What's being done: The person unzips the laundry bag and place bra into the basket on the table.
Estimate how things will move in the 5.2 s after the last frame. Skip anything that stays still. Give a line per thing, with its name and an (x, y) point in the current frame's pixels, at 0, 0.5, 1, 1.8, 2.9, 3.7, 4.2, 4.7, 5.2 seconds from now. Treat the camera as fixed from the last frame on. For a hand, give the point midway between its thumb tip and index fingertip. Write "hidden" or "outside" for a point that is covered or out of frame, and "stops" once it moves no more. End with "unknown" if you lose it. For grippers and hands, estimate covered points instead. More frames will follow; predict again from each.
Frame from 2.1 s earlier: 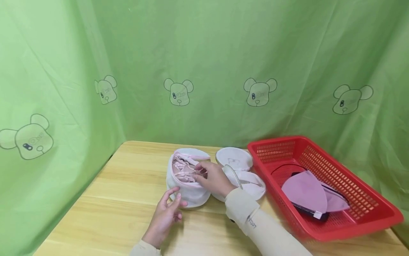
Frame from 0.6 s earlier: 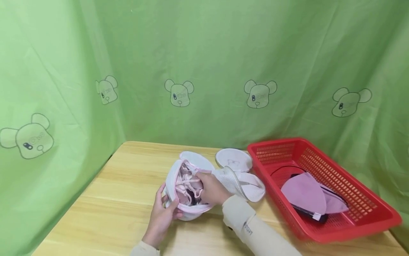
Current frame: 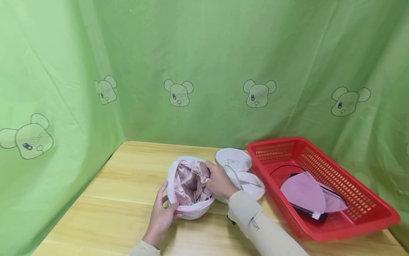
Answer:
white mesh laundry bag with pink zipper: (190, 191) (190, 192) (191, 193) (192, 191) (190, 192) (191, 206) (191, 207) (190, 204) (191, 203)
light pink satin bra with frilled edges: (192, 183) (194, 181) (197, 178) (209, 161) (217, 150) (197, 186) (197, 177) (202, 164) (210, 158)
left hand: (183, 192) (184, 191) (182, 192) (181, 191) (174, 193) (180, 191) stops
right hand: (218, 176) (213, 168) (212, 158) (230, 140) (248, 127) (205, 184) (207, 169) (215, 155) (224, 147)

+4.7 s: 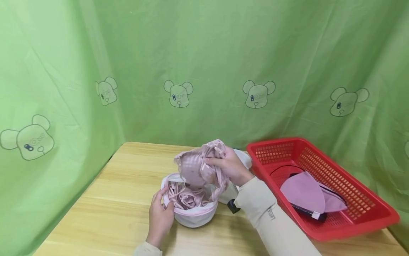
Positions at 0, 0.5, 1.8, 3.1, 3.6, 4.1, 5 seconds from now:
white mesh laundry bag with pink zipper: (190, 204) (191, 203) (200, 208) (192, 205) (188, 203) (187, 203) (191, 203)
light pink satin bra with frilled edges: (202, 164) (210, 158) (221, 150) (270, 128) (293, 123) (316, 129) (310, 172)
left hand: (180, 193) (181, 194) (201, 211) (187, 209) (182, 206) (183, 205) (188, 202)
right hand: (215, 155) (224, 147) (236, 135) (292, 113) (318, 114) (338, 119) (332, 153)

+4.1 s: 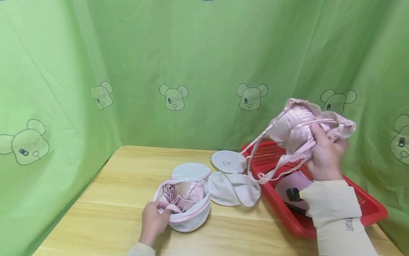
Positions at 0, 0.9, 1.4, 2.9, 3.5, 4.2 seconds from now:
light pink satin bra with frilled edges: (305, 129) (303, 171) (282, 180) stops
right hand: (327, 119) (323, 153) (311, 150) (198, 190) (197, 198) (200, 201)

